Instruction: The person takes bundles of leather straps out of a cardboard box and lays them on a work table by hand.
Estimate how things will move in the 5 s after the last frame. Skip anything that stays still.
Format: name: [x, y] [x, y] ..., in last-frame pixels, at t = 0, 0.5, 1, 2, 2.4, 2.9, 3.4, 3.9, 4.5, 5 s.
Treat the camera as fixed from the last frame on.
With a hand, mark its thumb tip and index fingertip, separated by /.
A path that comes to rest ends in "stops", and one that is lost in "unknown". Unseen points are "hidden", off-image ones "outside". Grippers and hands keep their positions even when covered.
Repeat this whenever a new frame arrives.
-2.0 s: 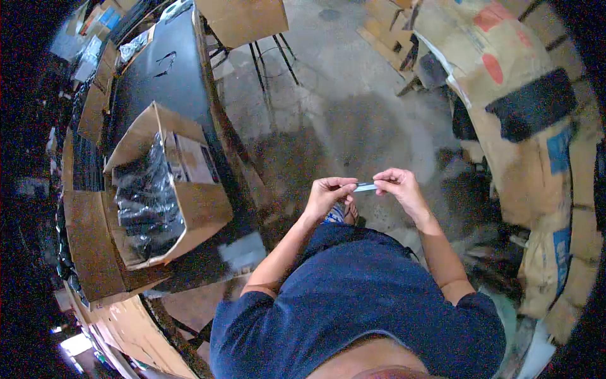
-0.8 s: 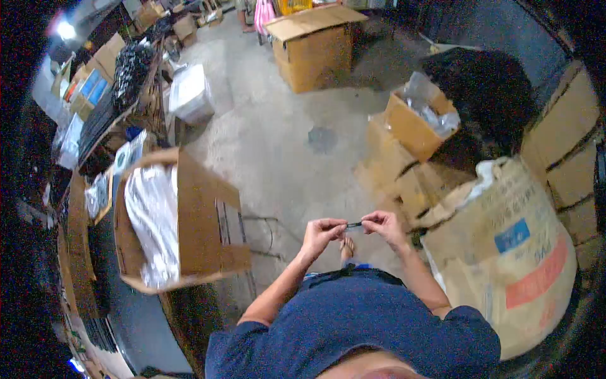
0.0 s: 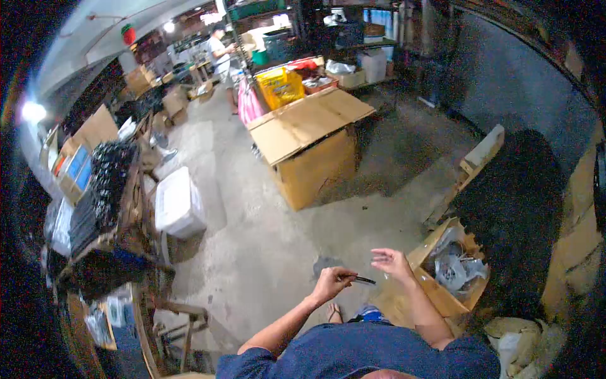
small metal knife blade: [364, 280] [380, 174] [393, 117] [392, 70] [389, 73] [362, 62] [352, 64] [348, 65] stops
left hand: [353, 278]/[355, 274] [376, 170]/[377, 169] [389, 115]/[390, 113] [390, 68]/[388, 68] [349, 18]/[347, 17] outside outside stops
right hand: [373, 264]/[373, 252] [383, 177]/[381, 176] [396, 120]/[396, 119] [394, 72]/[394, 72] [391, 72]/[390, 73] [363, 60]/[362, 61] [354, 61]/[353, 64] [349, 63]/[348, 65] stops

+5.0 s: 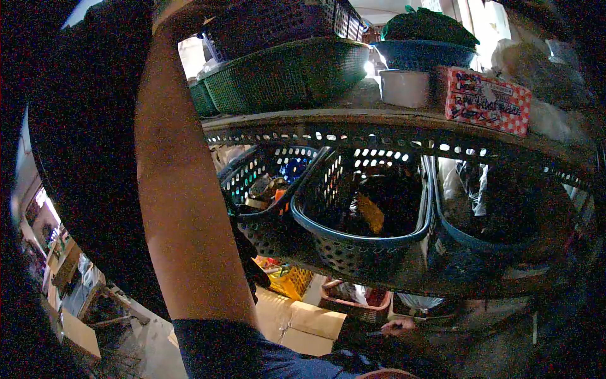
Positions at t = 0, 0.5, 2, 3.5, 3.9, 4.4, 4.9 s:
small metal knife blade: [377, 333] [378, 330] outside outside outside outside outside
left hand: [229, 4]/[227, 6] [228, 1]/[226, 3] outside outside outside outside outside
right hand: [385, 330]/[382, 328] [383, 328]/[381, 325] outside outside outside outside outside

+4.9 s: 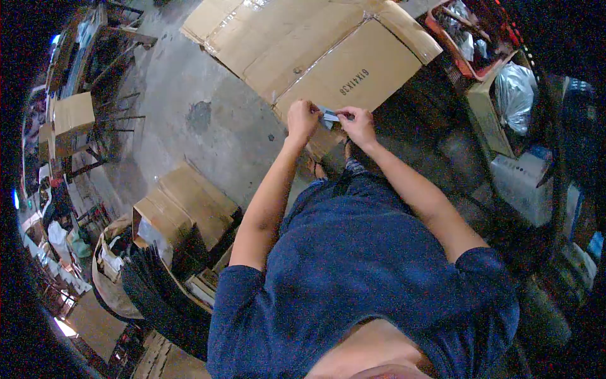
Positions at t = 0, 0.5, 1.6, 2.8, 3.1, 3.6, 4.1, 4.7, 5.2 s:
small metal knife blade: [330, 116] [329, 115] [326, 114] [322, 112] [321, 111] [321, 112] [318, 110] stops
gray sharpening stone: [326, 119] [325, 121] [323, 119] [320, 118] [320, 117] [320, 118] [318, 118] [320, 118] [313, 116]
left hand: [320, 114]/[314, 111] [320, 116]/[313, 113] [318, 112]/[310, 112] [315, 113]/[309, 111] [315, 113]/[306, 111] [317, 115]/[308, 114] [315, 114]/[308, 112] [316, 114]/[310, 112] [303, 111]/[300, 102]
right hand: [340, 115]/[338, 111] [337, 115]/[336, 111] [336, 121]/[335, 116] [332, 115]/[331, 111] stops

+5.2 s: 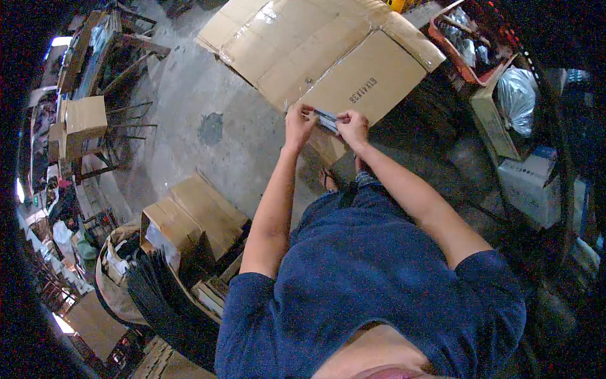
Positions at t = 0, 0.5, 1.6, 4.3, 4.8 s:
left hand: [315, 118]/[312, 109] [317, 126]/[323, 105] [318, 127]/[323, 111] [364, 55]/[353, 51] [348, 98]/[330, 88]

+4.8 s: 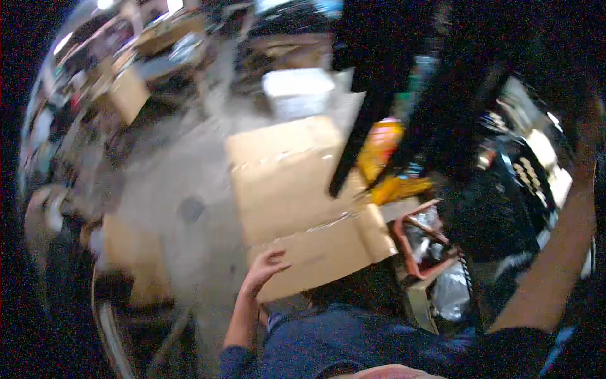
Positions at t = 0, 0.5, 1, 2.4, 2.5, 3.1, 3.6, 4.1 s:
left hand: [289, 266]/[283, 253] [228, 290]/[230, 279] [184, 307]/[184, 299] [137, 157]/[136, 157] [133, 147]/[132, 147] [119, 153]/[118, 156] [111, 156]/[111, 159] [92, 149]/[93, 149]
right hand: [561, 52]/[563, 50] [533, 155]/[540, 144] [237, 138]/[245, 120] [125, 116]/[129, 123] [132, 107]/[135, 113] [103, 79]/[104, 80] [90, 102]/[90, 104] [96, 90]/[97, 86]

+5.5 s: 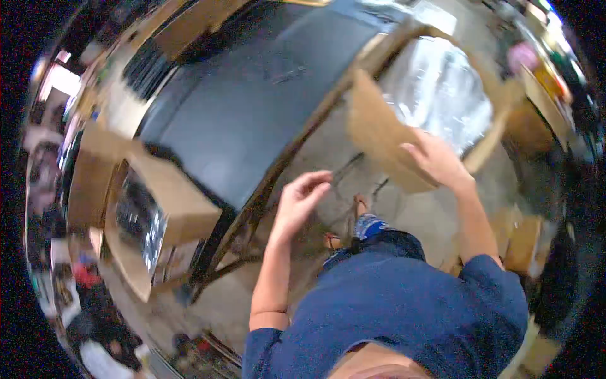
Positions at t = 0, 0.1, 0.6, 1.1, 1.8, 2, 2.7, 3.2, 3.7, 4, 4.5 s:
black-framed eyeglasses: [288, 73] [288, 73] [288, 73] [288, 73] [283, 71] [284, 75] [351, 20] outside stops
plastic-wrapped bundle of white straps: [434, 93] [434, 93] [434, 93] [434, 93] [434, 93] [434, 93] [434, 93] [434, 93] [423, 88] [423, 91] [426, 79]
left hand: [329, 187]/[329, 176] [342, 157]/[343, 143] [433, 74]/[416, 57] [440, 51]/[410, 50] [273, 71]/[263, 75] [270, 75]/[265, 78] [338, 24]/[335, 25] [388, 2]/[388, 3] [449, 43]/[429, 42] [448, 44]/[419, 45] [446, 43]/[429, 43]
right hand: [413, 143]/[415, 136] [423, 143]/[422, 137] [485, 117]/[487, 109] [477, 110]/[480, 100] [492, 134]/[502, 131] [488, 133]/[491, 134] [486, 137]/[492, 141] [494, 93]/[508, 91] [457, 53]/[467, 62] [459, 47]/[464, 65] [463, 50]/[465, 57]

